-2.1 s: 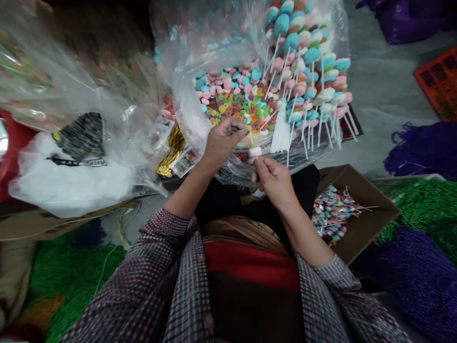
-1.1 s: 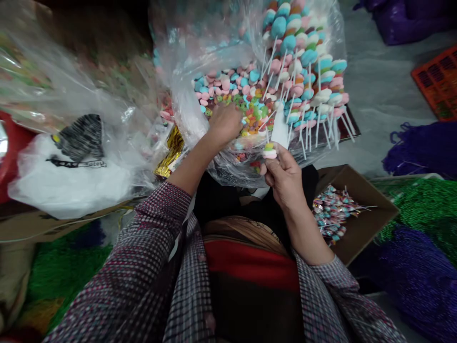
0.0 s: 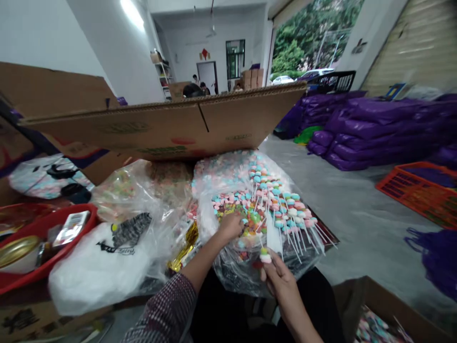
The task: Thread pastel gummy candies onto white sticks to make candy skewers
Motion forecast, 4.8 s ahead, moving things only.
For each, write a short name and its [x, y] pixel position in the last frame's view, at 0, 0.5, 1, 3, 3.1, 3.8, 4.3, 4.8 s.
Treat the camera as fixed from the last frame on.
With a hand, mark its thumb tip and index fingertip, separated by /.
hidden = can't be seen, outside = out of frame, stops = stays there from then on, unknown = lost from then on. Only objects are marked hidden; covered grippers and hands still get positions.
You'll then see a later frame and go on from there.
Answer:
white stick skewer with pastel candies: [265, 256] [262, 261] [259, 260] [261, 227] [262, 227] [255, 251] stops
left hand: [241, 222]/[244, 221] [241, 223]/[244, 220] [243, 223]/[247, 218] [249, 226]/[247, 227] [250, 226]/[250, 229] [249, 230]/[248, 226] [251, 232]/[249, 226] [253, 241]/[255, 233]
right hand: [263, 258]/[260, 247] [260, 264]/[256, 251] [255, 263]/[254, 251] [253, 227]/[256, 221] [254, 228]/[258, 220] [253, 252]/[250, 250] [254, 252]/[251, 252] [254, 251]/[256, 267]

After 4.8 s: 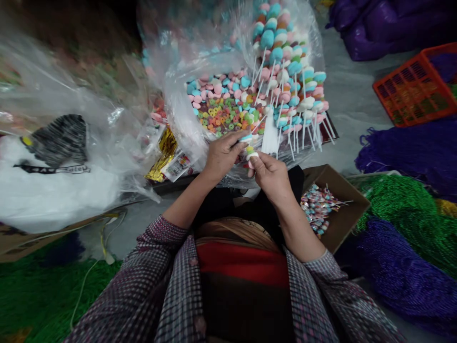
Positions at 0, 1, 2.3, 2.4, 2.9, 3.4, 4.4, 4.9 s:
white stick skewer with pastel candies: [252, 155] [256, 154] [269, 149] [269, 149] [269, 149] [255, 152] [253, 150] [262, 149]
blue and white round candy: [246, 138] [253, 144] hidden hidden hidden hidden hidden hidden
left hand: [246, 144]/[251, 134] [248, 152]/[262, 141] [219, 118]/[224, 119] [221, 121]/[222, 122] [234, 124]/[234, 128] [238, 118]/[236, 118] [245, 126]/[244, 123] [217, 102]/[225, 97]
right hand: [251, 154]/[249, 169] [254, 167]/[247, 168] [267, 165]/[260, 169] [268, 166]/[261, 168] [267, 166]/[260, 169] [257, 167]/[249, 170] [257, 166]/[246, 170] [259, 160]/[251, 164]

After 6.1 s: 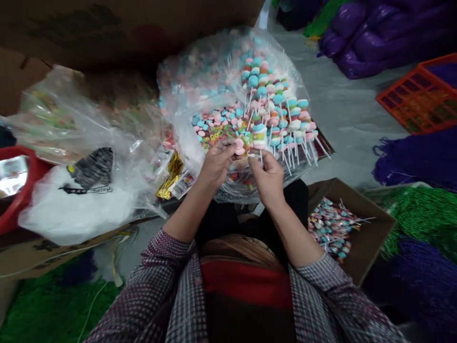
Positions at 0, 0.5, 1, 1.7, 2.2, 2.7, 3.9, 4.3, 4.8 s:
white stick skewer with pastel candies: [259, 139] [256, 139] [255, 156] [253, 176] [247, 170] [251, 168] [267, 176] [270, 174] [259, 178]
pink round candy: [239, 147] [244, 153] [238, 149] [238, 150] [239, 152] [244, 151] hidden [258, 156] [249, 158]
left hand: [239, 142]/[234, 141] [244, 148]/[239, 148] [239, 146]/[238, 141] [239, 150]/[237, 144] [239, 154]/[238, 148] [244, 145]/[242, 146] unknown

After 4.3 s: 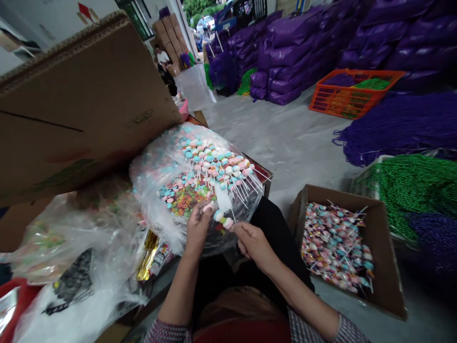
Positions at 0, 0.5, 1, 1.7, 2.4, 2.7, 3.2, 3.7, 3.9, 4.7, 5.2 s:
white stick skewer with pastel candies: [224, 219] [216, 226] [222, 162] [210, 157] hidden hidden hidden hidden hidden hidden hidden
thin white stick: [233, 212] [233, 212] [233, 212] [233, 212] [237, 211] [234, 236] [219, 239] [217, 231] [227, 226] [217, 238] [217, 242]
left hand: [211, 207]/[209, 203] [198, 209]/[201, 203] [198, 215]/[200, 210] [199, 215]/[203, 211] [199, 215]/[203, 210] [204, 216]/[209, 209] [202, 225]/[210, 220] [198, 219]/[200, 219] [202, 222]/[203, 225] [216, 226]/[224, 222] [217, 223]/[222, 224]
right hand: [232, 225]/[228, 232] [226, 235]/[220, 238] [220, 168]/[217, 175] [209, 153]/[216, 151] [235, 219]/[237, 224] [235, 258]/[239, 264] [228, 257]/[232, 263] [231, 243]/[233, 238] [224, 231]/[227, 224] [212, 233]/[221, 245] [210, 235]/[220, 243]

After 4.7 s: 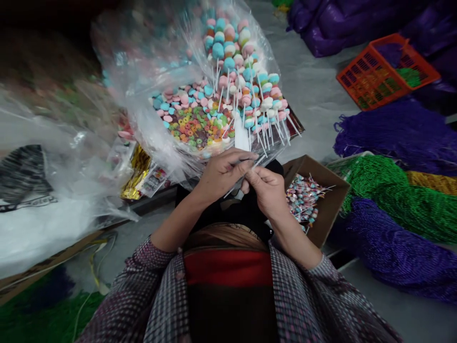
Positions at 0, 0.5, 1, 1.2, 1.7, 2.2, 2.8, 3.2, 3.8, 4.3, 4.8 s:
thin white stick: [244, 176] [239, 180] [246, 182] [246, 185] [244, 187] [242, 188] [237, 178] [240, 190] [235, 170] [220, 133] [224, 136]
left hand: [251, 163]/[258, 161] [250, 159]/[251, 163] [216, 146]/[220, 141] [187, 122]/[195, 124] [172, 102]/[168, 96] [177, 116]/[178, 104] [158, 114]/[163, 105] [165, 108]/[169, 106] [166, 115]/[170, 112] [203, 140]/[201, 137] [193, 140]/[203, 137]
right hand: [245, 168]/[243, 184] [236, 171]/[238, 182] [238, 170]/[232, 169] [239, 172]/[232, 170] [238, 178]/[233, 179] [235, 180]/[231, 178] [229, 171]/[226, 168] [234, 182]/[229, 181] [230, 169]/[225, 168] [207, 137]/[208, 140] [204, 143]/[211, 145]

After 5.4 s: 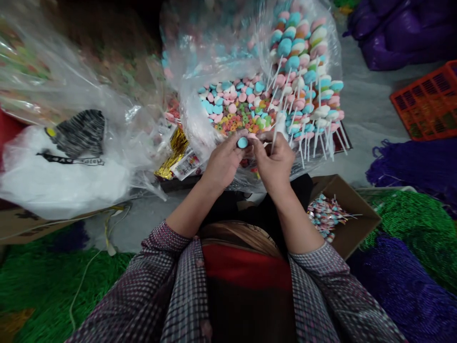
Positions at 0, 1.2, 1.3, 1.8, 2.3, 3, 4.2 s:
thin white stick: [274, 139] [275, 169] [269, 177] [261, 184] [263, 190] hidden [258, 173]
blue and pink round candy: [243, 143] [243, 145] [244, 145] [252, 148] [256, 154] [273, 165] [258, 164]
left hand: [234, 132]/[250, 132] [247, 139]/[249, 139] [248, 139]/[249, 139] [253, 147]/[253, 142] [259, 155]/[257, 149] [270, 165]/[277, 163] [236, 119]/[234, 119]
right hand: [249, 139]/[251, 140] [265, 161]/[253, 160] [259, 168]/[249, 168] [251, 171]/[244, 183] [253, 170]/[245, 184] [269, 166]/[263, 179] [256, 168]/[246, 177]

